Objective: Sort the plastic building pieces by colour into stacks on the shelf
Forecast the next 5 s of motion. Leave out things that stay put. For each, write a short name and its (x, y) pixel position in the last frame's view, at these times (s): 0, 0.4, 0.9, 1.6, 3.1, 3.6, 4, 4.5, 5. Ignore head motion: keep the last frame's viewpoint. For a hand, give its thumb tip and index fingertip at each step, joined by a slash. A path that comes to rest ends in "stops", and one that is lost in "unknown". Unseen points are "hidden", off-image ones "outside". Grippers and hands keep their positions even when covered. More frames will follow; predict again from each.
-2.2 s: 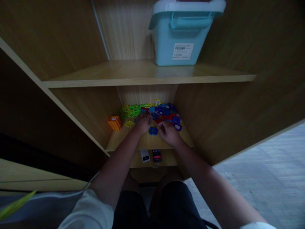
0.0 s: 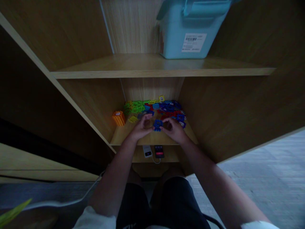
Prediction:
bunch of blue building pieces: hidden hidden hidden hidden (148, 114) (151, 118) (150, 118) (150, 121) (150, 121)
left hand: (155, 128)/(153, 116) (155, 133)/(155, 118) (155, 132)/(155, 120) (155, 132)/(156, 121) (151, 123)/(150, 118) (153, 122)/(151, 119) (152, 119)/(148, 122) (152, 120)/(151, 121) (152, 120)/(151, 120)
right hand: (161, 127)/(163, 123) (160, 130)/(162, 125) (160, 130)/(160, 125) (159, 130)/(160, 125) (170, 112)/(168, 108) (158, 124)/(157, 122) (160, 122)/(165, 117) (156, 126)/(154, 123) (156, 126)/(155, 121)

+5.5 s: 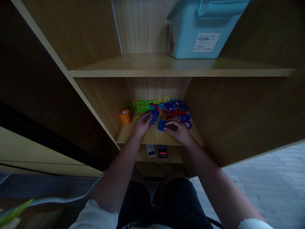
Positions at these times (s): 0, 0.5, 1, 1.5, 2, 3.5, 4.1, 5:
bunch of blue building pieces: (154, 119) (154, 119) (154, 119) (154, 120) (156, 120) (159, 123) (153, 116) (153, 115)
left hand: (154, 115)/(152, 118) (154, 115)/(152, 118) (154, 115)/(153, 117) (154, 115)/(152, 118) (158, 120)/(154, 119) (160, 125)/(158, 126) (154, 117)/(152, 119) (156, 119)/(153, 119)

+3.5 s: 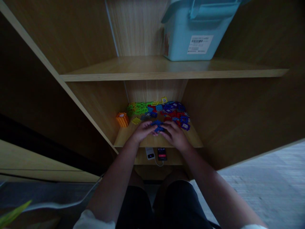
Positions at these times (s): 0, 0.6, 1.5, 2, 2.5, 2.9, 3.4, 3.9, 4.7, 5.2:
bunch of blue building pieces: (157, 125) (151, 118) (150, 117) (152, 117) (156, 126) (157, 130) hidden hidden hidden hidden
left hand: (158, 127)/(156, 128) (151, 119)/(150, 121) (153, 121)/(151, 121) (154, 121)/(150, 115) (156, 124)/(153, 122) (159, 129)/(157, 127) (156, 128)/(155, 121) (159, 131)/(158, 123) stops
right hand: (162, 133)/(159, 126) (164, 131)/(166, 124) (163, 131)/(165, 124) (164, 130)/(165, 123) (162, 132)/(161, 125) (161, 136)/(160, 131) (164, 129)/(166, 124) (164, 130)/(164, 125) (163, 133)/(162, 123) (164, 133)/(162, 124)

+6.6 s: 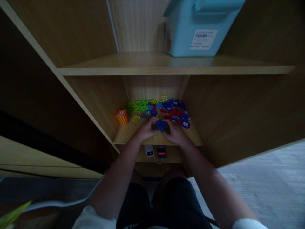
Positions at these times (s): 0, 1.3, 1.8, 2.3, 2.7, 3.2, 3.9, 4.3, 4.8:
left hand: (158, 130)/(159, 121) (154, 126)/(155, 119) (152, 125)/(155, 122) (154, 125)/(156, 124) (154, 126)/(157, 125) (154, 126)/(157, 125) (153, 125)/(156, 124) (152, 125)/(155, 123) (154, 151)/(158, 151)

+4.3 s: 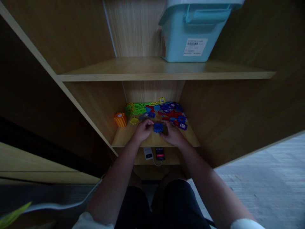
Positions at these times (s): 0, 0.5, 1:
stack of blue building pieces: (158, 128) (157, 128) (137, 130)
left hand: (150, 127)/(153, 125) (153, 154)/(156, 153) (149, 204)/(152, 205)
right hand: (161, 133)/(161, 122) (160, 134)/(160, 122) (139, 136)/(140, 125)

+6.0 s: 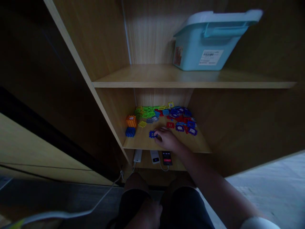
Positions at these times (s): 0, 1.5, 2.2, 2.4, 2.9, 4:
dark blue square building piece: (153, 134) (163, 132) (162, 131) (161, 131) (163, 132) (165, 134)
dark blue square building piece: (180, 127) (178, 128) (171, 130) (169, 131) stops
right hand: (155, 138)/(154, 136) (181, 127)/(177, 123) (172, 131)/(170, 131) (169, 135)/(169, 132) (170, 135)/(169, 133) (168, 138)/(169, 135)

